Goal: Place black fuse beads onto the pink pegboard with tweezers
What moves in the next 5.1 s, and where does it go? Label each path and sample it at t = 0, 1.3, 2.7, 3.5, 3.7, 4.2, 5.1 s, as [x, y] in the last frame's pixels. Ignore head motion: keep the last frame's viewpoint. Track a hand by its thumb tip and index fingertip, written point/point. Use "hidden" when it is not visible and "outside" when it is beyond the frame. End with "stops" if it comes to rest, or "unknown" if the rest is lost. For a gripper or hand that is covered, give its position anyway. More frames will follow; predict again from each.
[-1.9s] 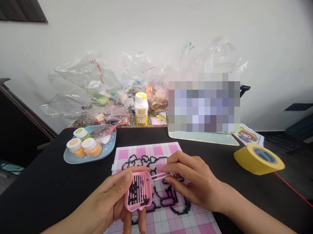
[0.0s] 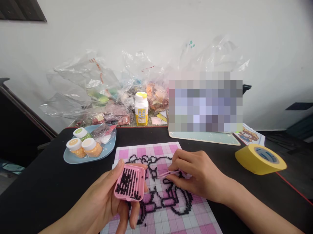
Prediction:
pink tray of black beads: [130, 183] [130, 183] [130, 183] [140, 190] stops
pink tweezers: [171, 174] [170, 174] [170, 173] [163, 174] [163, 174] [163, 173] [165, 171]
left hand: [128, 159]/[144, 206] [127, 158]/[149, 179] [128, 161]/[145, 202] [133, 169]/[148, 171] stops
right hand: [168, 173]/[171, 172] [168, 174]/[171, 173] [168, 174]/[170, 172] [168, 174]/[163, 172] [168, 175]/[162, 172] [169, 173]/[163, 171] [172, 170]/[166, 169]

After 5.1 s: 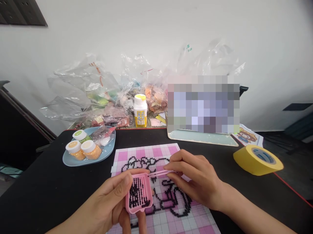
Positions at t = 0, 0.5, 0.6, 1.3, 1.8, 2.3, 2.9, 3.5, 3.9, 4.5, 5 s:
pink tray of black beads: [139, 193] [128, 184] [128, 184] [128, 184] [129, 184] [129, 183] [129, 184] [129, 184] [128, 184] [129, 185] [130, 187]
pink tweezers: [163, 172] [170, 170] [170, 170] [170, 174] [170, 174] [170, 174] [168, 176] [168, 175] [169, 173] [169, 175] [168, 176]
left hand: [133, 171]/[147, 172] [133, 163]/[142, 192] [132, 162]/[144, 197] [128, 161]/[146, 192] [128, 160]/[143, 198] [127, 160]/[144, 199] [127, 162]/[143, 199] [129, 162]/[143, 198] [128, 162]/[141, 199] [133, 166]/[143, 194] [134, 166]/[149, 176]
right hand: [171, 171]/[165, 170] [172, 170]/[171, 169] [170, 170]/[172, 170] [167, 176]/[171, 174] [167, 175]/[170, 174] [166, 174]/[169, 173] [165, 176]/[169, 176] [165, 176]/[169, 174] [167, 173]/[169, 172] [166, 175]/[170, 174] [166, 177]/[169, 176]

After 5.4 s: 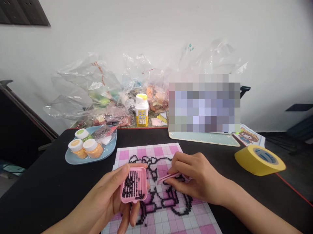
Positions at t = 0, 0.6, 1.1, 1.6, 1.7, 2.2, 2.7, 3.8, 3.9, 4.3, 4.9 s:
pink tray of black beads: [134, 185] [133, 186] [140, 188] [143, 192] [143, 192] [143, 191] [143, 191] [143, 192] [143, 191] [143, 191] [131, 177]
pink tweezers: [170, 176] [171, 179] [169, 170] [163, 175] [163, 176] [161, 178] [161, 177] [161, 178] [161, 178] [161, 178] [170, 172]
left hand: [134, 163]/[149, 168] [135, 165]/[152, 175] [134, 170]/[147, 163] [136, 171]/[153, 170] [136, 170]/[151, 168] [135, 170]/[150, 170] [136, 171]/[152, 171] [135, 171]/[153, 173] [135, 170]/[152, 172] [134, 171]/[152, 173] [129, 159]/[144, 181]
right hand: [167, 177]/[171, 177] [168, 182]/[173, 182] [173, 173]/[168, 171] [169, 176]/[160, 173] [168, 176]/[160, 174] [169, 177]/[160, 176] [168, 177]/[160, 176] [167, 178]/[159, 176] [167, 177]/[159, 176] [168, 176]/[160, 175] [171, 171]/[168, 172]

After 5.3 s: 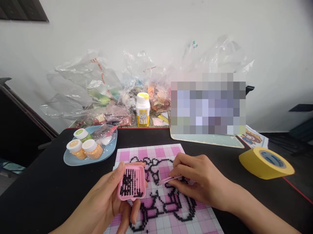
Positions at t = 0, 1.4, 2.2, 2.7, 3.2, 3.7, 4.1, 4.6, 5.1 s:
pink tray of black beads: [132, 182] [142, 192] [136, 183] [131, 180] [131, 181] [133, 183] [133, 183] [143, 192] [143, 191]
pink tweezers: [171, 179] [165, 183] [168, 173] [171, 180] [170, 180] [170, 180] [170, 179] [166, 184] [166, 185]
left hand: [130, 163]/[144, 187] [138, 172]/[148, 169] [131, 164]/[148, 172] [131, 161]/[143, 193] [131, 162]/[143, 192] [132, 164]/[141, 193] [132, 164]/[149, 177] [139, 173]/[148, 169] [138, 173]/[150, 170]
right hand: [171, 178]/[172, 180] [170, 182]/[162, 180] [175, 173]/[169, 173] [170, 179]/[172, 179] [169, 179]/[171, 179] [169, 179]/[171, 179] [170, 179]/[170, 178] [170, 183]/[163, 181] [171, 184]/[163, 181]

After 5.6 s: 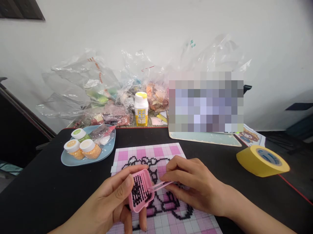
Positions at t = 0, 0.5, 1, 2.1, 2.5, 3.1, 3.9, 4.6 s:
pink tray of black beads: [141, 190] [134, 184] [130, 183] [134, 185] [139, 189] [141, 191] [132, 184] [127, 180]
pink tweezers: [163, 184] [169, 173] [170, 180] [169, 180] [164, 184] [160, 184] [172, 172] [171, 177]
left hand: [136, 171]/[148, 169] [128, 165]/[143, 163] [129, 165]/[143, 187] [128, 165]/[145, 163] [135, 171]/[146, 165] [136, 172]/[146, 167] [129, 163]/[146, 169] [127, 160]/[142, 185]
right hand: [168, 183]/[161, 181] [172, 174]/[168, 173] [169, 180]/[170, 180] [168, 180]/[169, 179] [169, 184]/[162, 181] [167, 183]/[159, 182] [174, 173]/[171, 172] [170, 178]/[171, 179]

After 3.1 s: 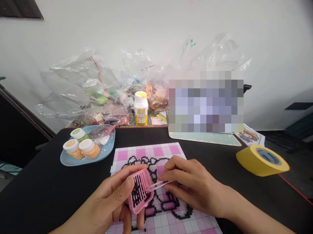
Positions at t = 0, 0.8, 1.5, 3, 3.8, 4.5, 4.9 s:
pink tray of black beads: [141, 190] [132, 184] [126, 179] [128, 181] stops
pink tweezers: [160, 184] [171, 172] [170, 177] [169, 178] [170, 178] [170, 176] [171, 175]
left hand: [136, 172]/[146, 166] [129, 163]/[146, 169] [126, 160]/[142, 185] [127, 163]/[145, 185] [126, 161]/[146, 180] [129, 163]/[143, 189] [130, 163]/[146, 182]
right hand: [167, 183]/[159, 182] [174, 173]/[171, 172] [170, 178]/[171, 179] [169, 180]/[170, 180] [169, 179]/[170, 181] [169, 178]/[170, 179] [170, 177]/[171, 178]

